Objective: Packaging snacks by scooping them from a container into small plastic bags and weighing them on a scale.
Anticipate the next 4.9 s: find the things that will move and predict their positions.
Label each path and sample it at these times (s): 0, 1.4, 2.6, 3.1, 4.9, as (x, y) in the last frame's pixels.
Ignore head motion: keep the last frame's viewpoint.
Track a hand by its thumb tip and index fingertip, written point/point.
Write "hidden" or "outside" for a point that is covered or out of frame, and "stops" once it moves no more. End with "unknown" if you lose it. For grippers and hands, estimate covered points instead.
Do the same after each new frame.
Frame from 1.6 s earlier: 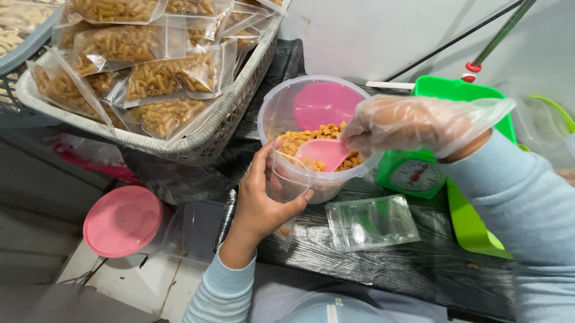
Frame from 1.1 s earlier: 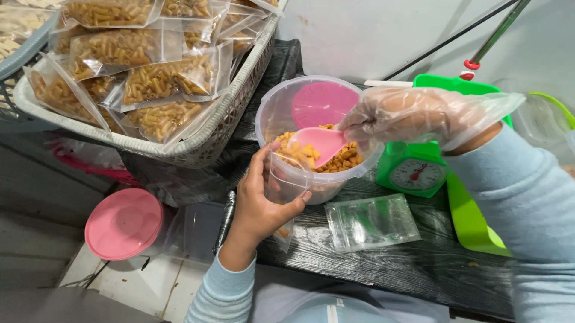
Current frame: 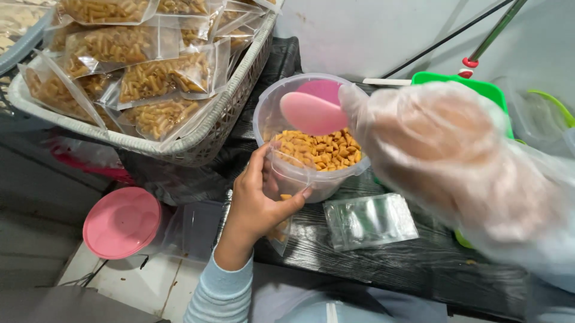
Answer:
pink plastic spoon: (316, 113) (323, 154) (305, 139) (313, 136) (319, 125)
right hand: (351, 122)/(388, 139) (337, 151)/(358, 158) (407, 131)/(392, 103) (334, 121)/(347, 120) (356, 116)/(359, 131)

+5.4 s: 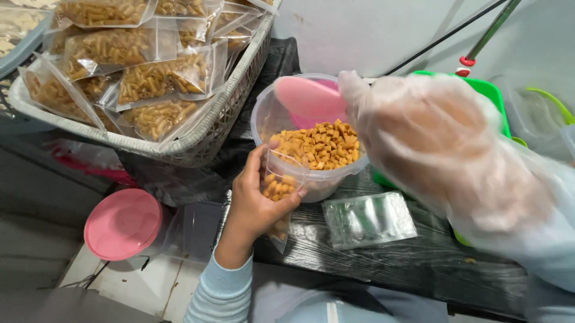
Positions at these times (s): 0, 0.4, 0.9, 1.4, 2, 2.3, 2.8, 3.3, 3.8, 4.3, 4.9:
pink plastic spoon: (311, 98) (308, 141) (309, 157) (309, 155) (311, 155) (315, 144) (338, 102) (304, 109) (314, 161) (330, 131) (330, 131)
small clear bag of orange snacks: (281, 193) (281, 190) (281, 192) (280, 190) (280, 191) (281, 190) (281, 191) (282, 189) (279, 205) (343, 215) (355, 243)
left hand: (305, 193)/(276, 146) (306, 195)/(277, 143) (306, 193)/(276, 142) (308, 193)/(278, 143) (307, 194)/(277, 143) (307, 194)/(278, 142) (305, 193)/(277, 144) (303, 194)/(275, 145) (304, 242)/(276, 161) (332, 222)/(324, 197) (350, 228)/(351, 224)
right hand: (360, 103)/(359, 82) (328, 129)/(337, 142) (325, 152)/(339, 153) (329, 146)/(344, 150) (328, 146)/(332, 155) (340, 137)/(335, 141) (365, 98)/(367, 109) (336, 106)/(373, 160) (331, 140)/(341, 151) (349, 236)/(356, 191) (367, 232)/(364, 228)

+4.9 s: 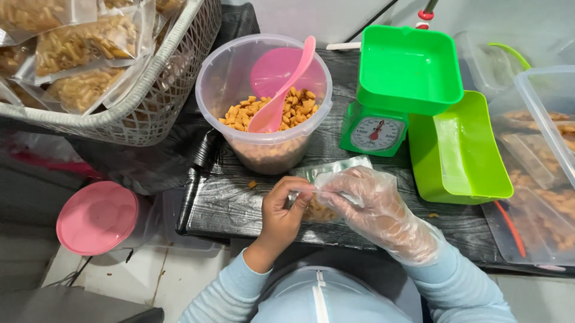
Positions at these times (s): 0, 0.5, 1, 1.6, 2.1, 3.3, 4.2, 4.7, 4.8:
small clear bag of orange snacks: (318, 206) (460, 97) (423, 71) (423, 71) (423, 71) (325, 233) (320, 229) (324, 226) (327, 226)
left hand: (310, 191)/(313, 188) (295, 196)/(296, 181) (285, 200)/(288, 191) (291, 203)/(292, 194) (294, 205)/(295, 197) (277, 221)/(297, 207) (307, 234)/(305, 231) (305, 229)/(307, 227) (306, 231)/(306, 222)
right hand: (325, 193)/(322, 189) (569, 71)/outside (493, 63)/(518, 43) (402, 176)/(399, 172) (561, 101)/(566, 84) (336, 219)/(333, 217) (324, 231)/(314, 218) (324, 227)/(330, 221) (337, 225)/(344, 225)

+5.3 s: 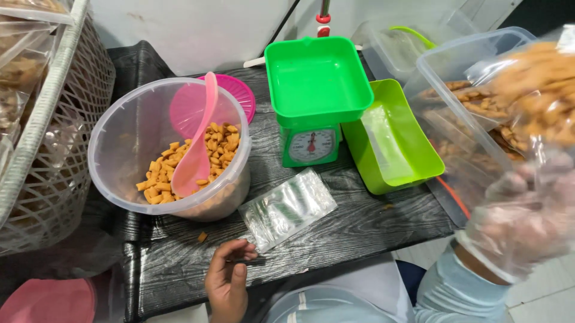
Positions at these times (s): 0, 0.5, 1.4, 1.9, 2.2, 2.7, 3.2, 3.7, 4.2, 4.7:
small clear bag of orange snacks: (535, 88) (521, 128) hidden hidden hidden hidden hidden hidden hidden hidden
empty clear plastic bag: hidden (289, 209) (281, 208) (293, 202) (290, 207) (289, 233) (297, 239) (285, 249) (293, 252) (297, 252)
left hand: (241, 266)/(243, 243) (247, 255)/(245, 242) (284, 260)/(263, 217) (293, 256)/(277, 196) (289, 258)/(275, 198) (292, 267)/(290, 210) (307, 292)/(260, 208) (318, 311)/(278, 226) (333, 279)/(282, 211) (337, 280)/(295, 217)
right hand: (569, 201)/(568, 172) (370, 204)/(368, 193) (287, 230)/(285, 218) (291, 233)/(288, 214) (291, 234)/(288, 211) (294, 268)/(287, 200) (298, 259)/(300, 201) (315, 296)/(302, 209) (334, 250)/(317, 219) (325, 242)/(314, 229)

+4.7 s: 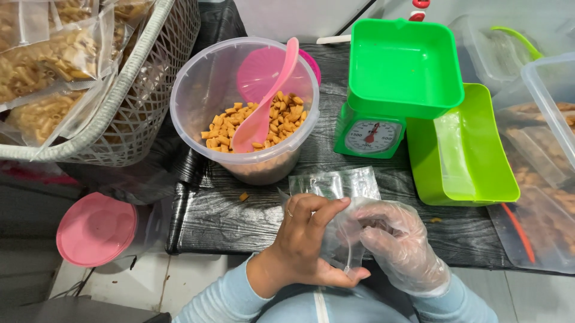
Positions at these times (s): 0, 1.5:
empty clear plastic bag: (340, 235) (328, 233)
left hand: (368, 275)/(342, 202) (357, 262)/(351, 208)
right hand: (366, 235)/(357, 219) (331, 238)/(333, 222)

